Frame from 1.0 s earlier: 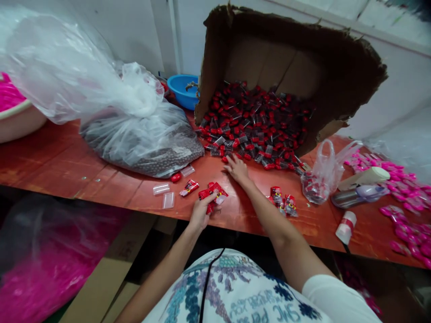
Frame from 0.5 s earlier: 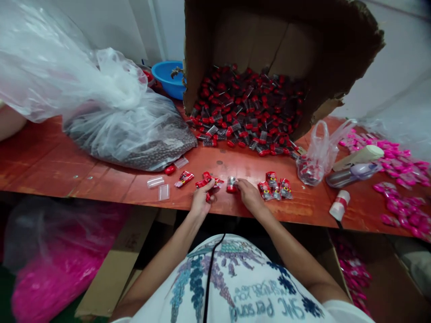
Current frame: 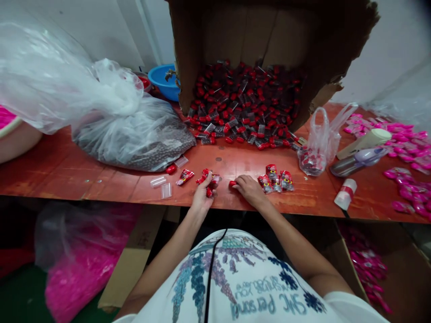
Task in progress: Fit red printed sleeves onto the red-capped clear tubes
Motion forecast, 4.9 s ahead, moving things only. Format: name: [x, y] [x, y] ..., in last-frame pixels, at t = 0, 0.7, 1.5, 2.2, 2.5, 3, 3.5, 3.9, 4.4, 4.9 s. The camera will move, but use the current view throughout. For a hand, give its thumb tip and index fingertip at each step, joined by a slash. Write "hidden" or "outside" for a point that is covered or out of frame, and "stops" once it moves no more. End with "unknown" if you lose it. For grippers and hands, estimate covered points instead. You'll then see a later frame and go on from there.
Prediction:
bunch of red printed sleeves: [209, 182] [216, 178] [222, 179] [224, 176] [227, 173] [229, 172] [231, 174] [232, 176] [228, 175] [232, 178]
red-capped clear tube: [234, 185] [231, 188] [235, 188] [241, 186] [240, 183] [241, 180] [242, 181] [242, 183] [239, 184] [243, 184]
left hand: [212, 173]/[212, 174] [226, 177]/[223, 178] [237, 183]/[232, 174] [238, 180]/[233, 177] [239, 180]/[234, 177] [242, 180]/[236, 177] [245, 181]/[241, 179] [246, 182]/[240, 181] [242, 181]/[235, 180] [247, 185]/[239, 182]
right hand: [234, 186]/[233, 183] [236, 187]/[235, 183] [239, 189]/[240, 187] [241, 190]/[241, 180] [243, 188]/[244, 179] [245, 188]/[246, 178] [247, 188]/[251, 182] [247, 188]/[250, 183] [243, 191]/[246, 183] [247, 190]/[251, 179]

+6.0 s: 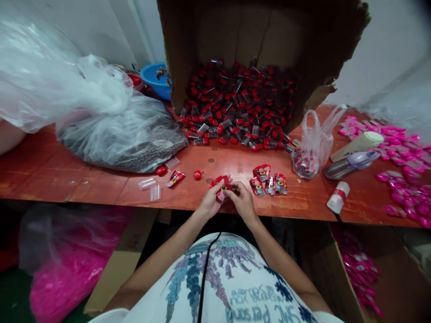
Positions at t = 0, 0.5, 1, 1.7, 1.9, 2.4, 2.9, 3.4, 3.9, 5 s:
bunch of red printed sleeves: [218, 185] [200, 184] [197, 184] [200, 179] [202, 181] [202, 181] [211, 181] [210, 179] [208, 177] [218, 177]
red-capped clear tube: hidden hidden hidden [234, 168] [235, 167] [237, 178] [230, 183] [230, 185] [231, 185] [236, 188]
left hand: [226, 181]/[231, 179] [210, 183]/[208, 180] [206, 183]/[204, 182] [207, 176]/[204, 175] [209, 177]/[207, 175] [209, 176]/[208, 174] [219, 177]/[216, 175] [221, 177]/[217, 174] [224, 177]/[220, 173] [234, 187]/[230, 179]
right hand: [227, 191]/[227, 186] [216, 183]/[209, 177] [216, 135]/[223, 126] [243, 169]/[238, 162] [238, 174]/[229, 166] [237, 182]/[234, 171] [230, 191]/[230, 176] [231, 193]/[230, 179] [230, 195]/[233, 178] [233, 194]/[237, 185]

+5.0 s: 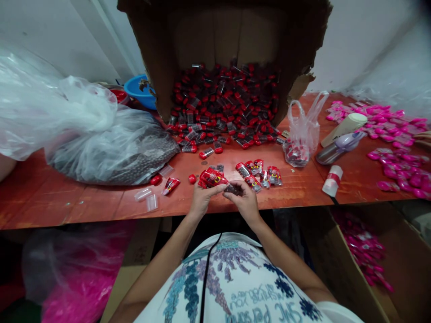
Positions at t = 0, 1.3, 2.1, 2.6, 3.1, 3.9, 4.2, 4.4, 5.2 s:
bunch of red printed sleeves: [209, 179] [215, 177] [217, 178] [217, 179] [217, 179] [216, 180] [217, 181] [218, 181] [221, 180]
red-capped clear tube: [228, 187] [236, 184] [237, 185] [238, 187] [237, 188] [238, 188] [239, 189] [240, 189] [239, 183]
left hand: [225, 186]/[221, 179] [228, 184]/[223, 173] [232, 186]/[228, 177] [233, 187]/[228, 176] [232, 185]/[225, 174] [231, 188]/[227, 176] [233, 189]/[228, 180] stops
right hand: [226, 193]/[229, 183] [233, 191]/[235, 186] [236, 191]/[238, 185] [234, 192]/[235, 188] [234, 193]/[236, 181] [234, 194]/[237, 186] [235, 194]/[237, 186] [235, 193]/[237, 187] [240, 195]/[239, 191]

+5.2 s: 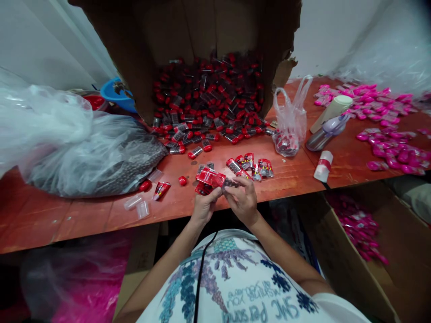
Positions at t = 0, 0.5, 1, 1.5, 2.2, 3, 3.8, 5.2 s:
bunch of red printed sleeves: [207, 180] [206, 181] [203, 179] [202, 183] [203, 185] [208, 185] [207, 183] [183, 195]
red-capped clear tube: [210, 167] [210, 167] [210, 167] [210, 167] [210, 167] [210, 167] [210, 167] [206, 179]
left hand: [221, 189]/[216, 181] [221, 188]/[216, 181] [207, 179]/[207, 175] [218, 187]/[213, 182] [213, 183]/[210, 181] [223, 191]/[220, 183] [222, 189]/[217, 185] [188, 186]/[185, 185]
right hand: [228, 193]/[225, 190] [227, 192]/[228, 181] [232, 188]/[225, 183] [229, 190]/[221, 187] [227, 193]/[221, 186] [232, 187]/[228, 187] [223, 194]/[223, 183] [214, 177]/[205, 174]

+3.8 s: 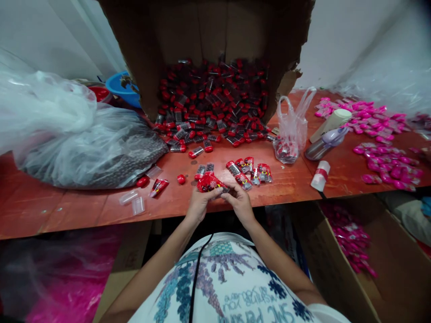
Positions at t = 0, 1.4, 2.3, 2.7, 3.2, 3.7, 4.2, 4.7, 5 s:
bunch of red printed sleeves: [207, 183] [182, 193] [193, 188] [193, 188] [191, 186] [197, 181] [200, 182] [214, 188] [208, 188]
red-capped clear tube: [209, 169] [206, 179] [211, 190] [213, 189] [210, 192] [212, 189] [218, 189] [231, 177] [250, 167]
left hand: [222, 190]/[218, 186] [187, 185]/[185, 184] [198, 179]/[196, 180] [199, 180]/[197, 180] [202, 181]/[198, 181] [213, 187]/[206, 183] [215, 187]/[211, 183] [221, 187]/[219, 182] [215, 187]/[213, 182]
right hand: [222, 195]/[223, 185] [213, 178]/[205, 174] [215, 190]/[212, 187] [218, 190]/[215, 185] [216, 193]/[212, 189] [215, 196]/[215, 184] [218, 200]/[218, 182] [235, 187]/[235, 174] [247, 177]/[250, 168]

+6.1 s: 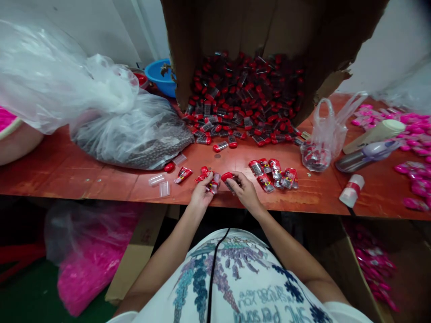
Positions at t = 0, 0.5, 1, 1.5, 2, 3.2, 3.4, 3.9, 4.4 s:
bunch of red printed sleeves: [209, 180] [218, 177] [221, 174] [222, 177] [224, 177] [231, 182] [229, 180] [202, 174] [209, 175]
red-capped clear tube: [230, 179] [236, 182] [235, 181] [238, 182] [242, 184] [268, 179] [266, 183] stops
red-capped clear tube: [221, 146] [221, 146] [221, 146] [221, 146] [221, 146] [221, 146] [221, 146] [219, 147] [231, 175]
left hand: [213, 174]/[210, 173] [226, 173]/[221, 173] [235, 180]/[230, 176] [239, 182]/[233, 179] [240, 185]/[233, 173] [237, 180]/[236, 173] [237, 179]/[235, 173] [206, 169]/[205, 169] [213, 169]/[211, 169]
right hand: [230, 181]/[228, 175] [235, 185]/[232, 179] [236, 188]/[235, 183] [241, 187]/[239, 184] [243, 189]/[242, 183] [267, 175]/[270, 167] [242, 182]/[239, 175] [224, 153]/[218, 144] [237, 179]/[232, 172]

